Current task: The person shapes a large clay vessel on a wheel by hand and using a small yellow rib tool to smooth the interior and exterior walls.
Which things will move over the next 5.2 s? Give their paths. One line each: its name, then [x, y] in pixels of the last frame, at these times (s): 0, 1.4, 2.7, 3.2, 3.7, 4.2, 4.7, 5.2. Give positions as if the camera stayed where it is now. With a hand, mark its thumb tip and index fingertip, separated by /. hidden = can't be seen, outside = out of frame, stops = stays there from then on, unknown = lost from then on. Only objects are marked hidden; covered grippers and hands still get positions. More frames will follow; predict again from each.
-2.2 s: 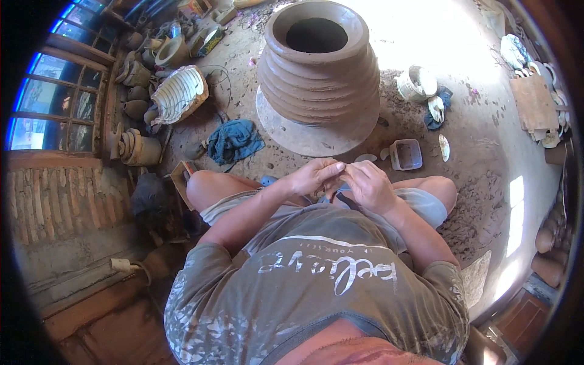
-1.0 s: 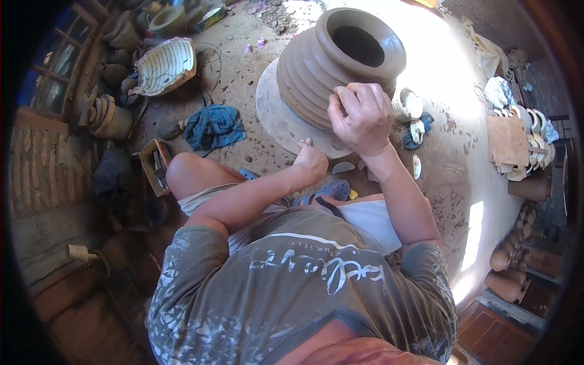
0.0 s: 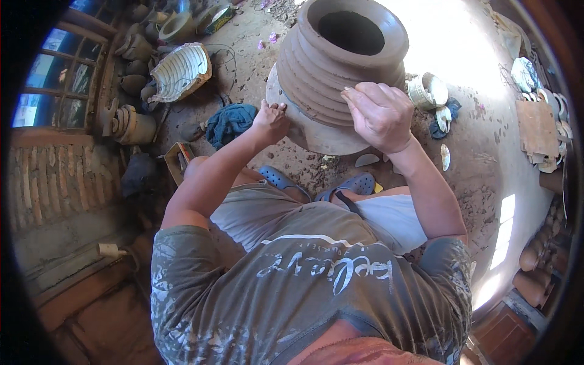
large ribbed clay vessel: [342, 60] [344, 60] [341, 59] [346, 56] [347, 56] [345, 59] [343, 62] [331, 66]
left hand: [280, 128]/[280, 126] [363, 160]/[355, 156] [329, 162]/[327, 143] [350, 153]/[347, 140] [332, 154]/[333, 140] [296, 138]/[296, 129] [279, 115]/[282, 109] [272, 94]/[279, 90]
right hand: [352, 97]/[350, 96] [348, 142]/[351, 135] [378, 147]/[380, 140] [353, 107]/[355, 101] [333, 91]/[333, 90] [340, 96]/[342, 99] [360, 100]/[355, 97] [394, 97]/[390, 92]

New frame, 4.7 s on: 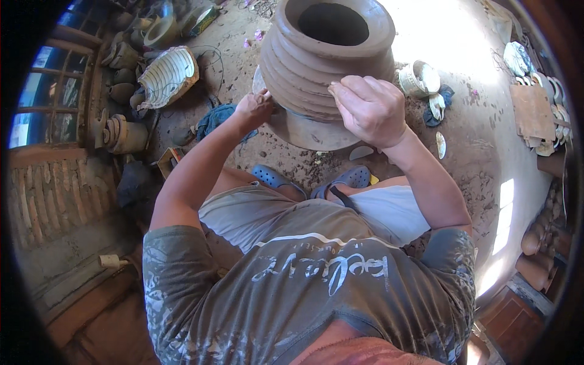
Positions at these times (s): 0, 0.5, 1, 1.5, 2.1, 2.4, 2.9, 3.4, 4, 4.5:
large ribbed clay vessel: [328, 55] [315, 60] [317, 57] [325, 56] stops
round pottery wheel: [316, 123] [310, 130] [311, 128] [314, 125] [307, 123] [300, 121] [318, 124] stops
left hand: [266, 114]/[269, 108] [258, 93]/[265, 89] [263, 127]/[268, 122] [328, 164]/[331, 157] [376, 145]/[377, 143] [372, 146]/[368, 138] [346, 154]/[345, 176] [343, 159]/[342, 167] [339, 158]/[336, 175] [300, 133]/[286, 122]
right hand: [345, 94]/[340, 91] [381, 88]/[377, 83] [387, 60]/[383, 65] [388, 62]/[386, 66] [375, 75]/[377, 85] [320, 116]/[329, 120] [347, 166]/[351, 152] [346, 173]/[347, 165] [343, 175]/[344, 169] [362, 152]/[360, 146]

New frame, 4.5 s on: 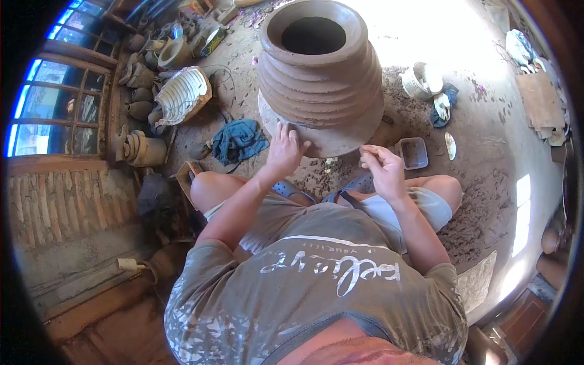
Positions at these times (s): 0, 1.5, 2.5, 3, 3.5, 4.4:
left hand: [306, 142]/[293, 132] [281, 146]/[276, 115] [348, 164]/[352, 152] [330, 143]/[334, 166] [339, 155]/[341, 168] [330, 158]/[314, 142]
right hand: [363, 156]/[362, 150] [346, 99]/[361, 99] [326, 130]/[337, 97] [340, 166]/[339, 150] [343, 167]/[345, 164] [315, 95]/[314, 94]

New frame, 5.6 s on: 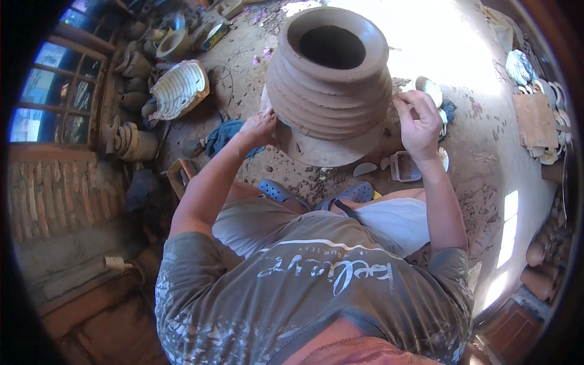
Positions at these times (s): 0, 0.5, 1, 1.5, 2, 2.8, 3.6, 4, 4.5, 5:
round pottery wheel: [322, 142] [318, 142] [311, 141] [308, 140] [324, 140] [324, 140] [323, 139] [322, 137] [318, 140] [320, 142]
left hand: [277, 147]/[276, 118] [323, 179]/[313, 156] [358, 181]/[358, 161] [355, 169]/[356, 162] [346, 172]/[346, 198] [346, 178]/[340, 204] [317, 166]/[304, 148] [333, 164]/[328, 156] [329, 166]/[324, 160] [289, 152]/[285, 147]
right hand: [396, 101]/[399, 97] [388, 76]/[386, 83] [385, 84]/[385, 92] [355, 153]/[359, 149] [344, 196]/[347, 187] [344, 199]/[348, 191] [366, 167]/[367, 161] [348, 136]/[347, 129] [335, 121]/[333, 118] [339, 123]/[338, 122]

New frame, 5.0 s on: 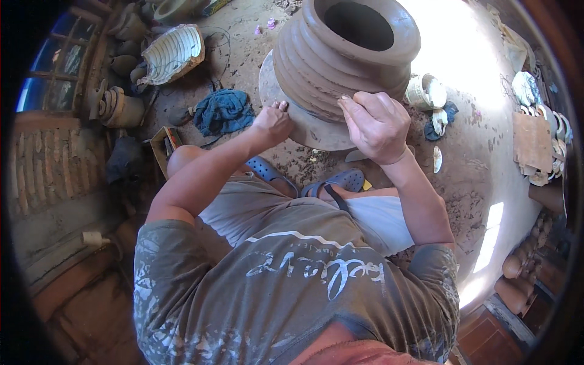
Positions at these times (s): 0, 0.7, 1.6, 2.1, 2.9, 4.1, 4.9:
large ribbed clay vessel: [346, 55] [335, 55] [335, 50] [346, 54] stops
round pottery wheel: [317, 122] [314, 123] [302, 118] [326, 114] stops
left hand: [282, 130]/[279, 123] [287, 141]/[284, 130] [352, 162]/[348, 153] [353, 163]/[346, 186] [357, 158]/[356, 159] [346, 170]/[347, 181] [353, 164]/[352, 182]
right hand: [348, 106]/[348, 105] [399, 93]/[397, 91] [331, 126]/[338, 131] [346, 188]/[352, 183] [359, 302]/[360, 297] [343, 189]/[350, 170] [355, 183]/[358, 174]

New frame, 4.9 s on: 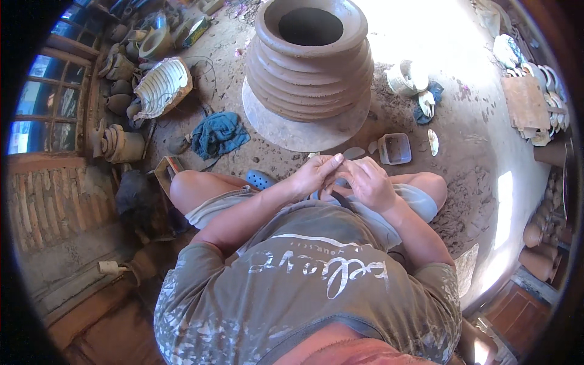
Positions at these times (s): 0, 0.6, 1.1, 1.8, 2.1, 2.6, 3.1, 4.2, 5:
round pottery wheel: [307, 125] [305, 123] [304, 122] [303, 124] [302, 125] [302, 129] [299, 128] [293, 127] [306, 125]
left hand: [341, 158]/[345, 177] [310, 144]/[301, 134] [325, 160]/[310, 140] [301, 153]/[290, 138] [277, 147]/[272, 126] [254, 131]/[258, 113] [276, 151]/[271, 128] [348, 152]/[352, 146] [327, 148]/[327, 155]
right hand: [346, 177]/[347, 167] [349, 141]/[351, 138] [311, 103]/[306, 95] [311, 102]/[308, 98] [317, 103]/[313, 99] [339, 101]/[338, 98] [367, 71]/[365, 75] [331, 131]/[341, 130] [333, 161]/[336, 154]

